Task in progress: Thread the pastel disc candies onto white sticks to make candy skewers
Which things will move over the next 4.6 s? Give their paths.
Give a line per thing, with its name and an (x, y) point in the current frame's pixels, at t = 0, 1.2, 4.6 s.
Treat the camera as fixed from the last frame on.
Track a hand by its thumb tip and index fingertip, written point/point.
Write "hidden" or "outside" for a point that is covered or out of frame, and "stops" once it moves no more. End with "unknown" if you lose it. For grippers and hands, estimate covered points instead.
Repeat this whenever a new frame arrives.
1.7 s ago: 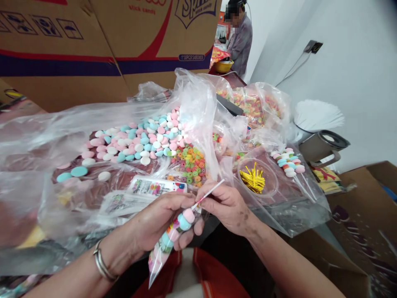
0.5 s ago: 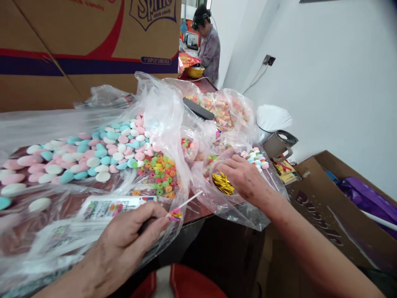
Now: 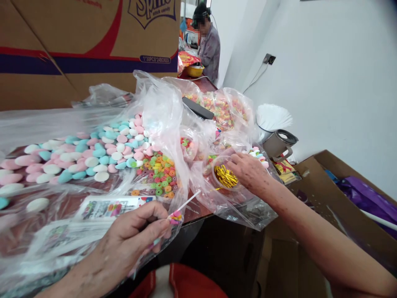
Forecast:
wrapped pastel candy skewer: (159, 234) (145, 243) hidden
left hand: (173, 220)/(163, 236) (179, 222)/(178, 223) (1, 295)/outside
right hand: (231, 167)/(227, 168) (175, 219)/(172, 218) (146, 209)/(145, 202)

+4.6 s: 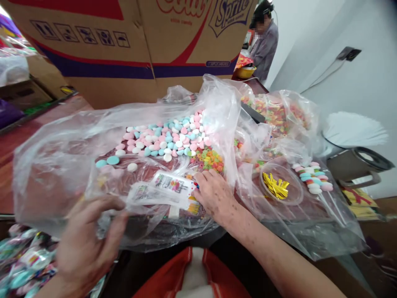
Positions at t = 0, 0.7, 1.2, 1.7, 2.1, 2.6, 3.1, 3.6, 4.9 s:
pastel candy skewer: hidden hidden hidden hidden hidden hidden hidden (319, 179) (238, 197)
clear printed candy wrapper: (173, 185) (173, 185) (176, 187) (179, 188) (181, 189) (186, 185) (199, 182) (206, 184) (193, 190)
left hand: (127, 210)/(123, 207) (189, 216)/(189, 214) (188, 192)/(193, 192) (188, 192)/(189, 195) (187, 183)/(186, 190) (193, 184)/(184, 192) (196, 181)/(198, 187) (201, 183)/(202, 190) (198, 184)/(184, 194)
right hand: (195, 189)/(195, 182) (203, 194)/(199, 190) unknown

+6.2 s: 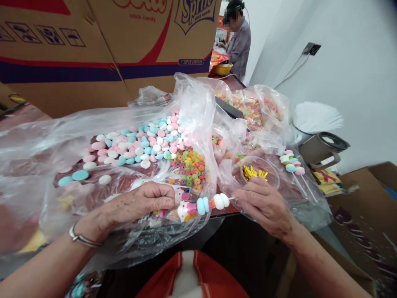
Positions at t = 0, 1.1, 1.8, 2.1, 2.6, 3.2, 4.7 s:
pastel candy skewer: (204, 205) (204, 206) (202, 205) (197, 213) (195, 207) (194, 213) (184, 215)
clear printed candy wrapper: (174, 201) (175, 204) (177, 206) (176, 217) (172, 210) (175, 212) hidden
left hand: (177, 202)/(165, 212) (183, 207)/(168, 217) (178, 222)/(180, 215) (188, 242)/(186, 224) (185, 238)/(188, 220) (191, 236)/(192, 216) (184, 222)/(201, 202)
right hand: (240, 197)/(232, 198) (242, 197)/(234, 197) (241, 197)/(233, 198) (233, 204)/(232, 214) (232, 204)/(230, 211) (230, 209)/(233, 224) (214, 219)/(219, 234)

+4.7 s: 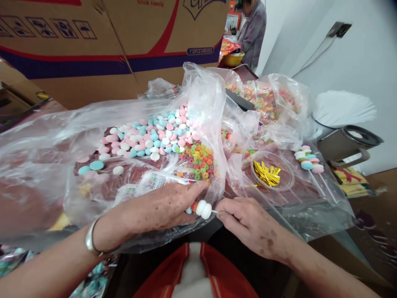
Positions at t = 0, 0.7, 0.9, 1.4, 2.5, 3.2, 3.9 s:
pastel candy skewer: (191, 207) (182, 184) (173, 188) (174, 187) (179, 183) (174, 185) (179, 182)
clear printed candy wrapper: hidden (157, 172) (152, 171) (159, 171) (166, 170) (167, 172) (167, 165)
left hand: (192, 214)/(208, 195) (153, 156)/(155, 161) (155, 146)/(155, 154) (162, 149)/(163, 157) (169, 156)/(174, 161) (166, 153)/(170, 165) (171, 159)/(179, 168)
right hand: (222, 213)/(227, 227) (213, 209)/(204, 213) (209, 211)/(198, 213) (205, 211)/(197, 218) (200, 208)/(200, 223) (199, 210)/(191, 217) (196, 202)/(192, 213)

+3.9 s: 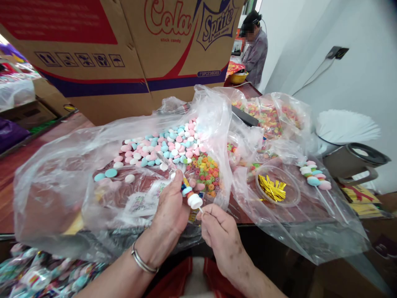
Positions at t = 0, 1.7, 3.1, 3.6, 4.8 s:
pastel candy skewer: (187, 192) (188, 191) (182, 192) (181, 186) (183, 183)
right hand: (203, 213)/(199, 224) (214, 209)/(206, 213) (203, 212)/(201, 225) (202, 208)/(202, 222) (200, 205)/(195, 211)

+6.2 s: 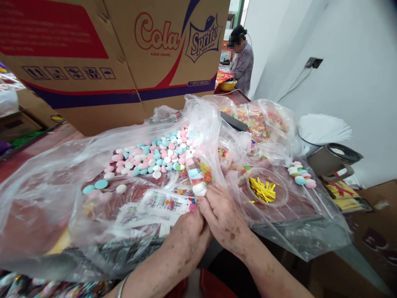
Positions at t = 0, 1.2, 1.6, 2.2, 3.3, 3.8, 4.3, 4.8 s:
pastel candy skewer: (195, 176) hidden (206, 209) (203, 216) (216, 219) (214, 219) (196, 226) hidden
clear printed candy wrapper: (196, 179) hidden (206, 208) (203, 216) (216, 219) (214, 219) (196, 226) hidden
gold twist tie: hidden hidden hidden hidden (279, 187) (228, 196) hidden hidden
right hand: (202, 196)/(200, 209) (244, 188)/(245, 199) (261, 190)/(261, 187) (276, 182)/(266, 178) (273, 178)/(269, 185) (229, 199)/(227, 210) (219, 224)/(214, 220) (217, 207)/(215, 206)

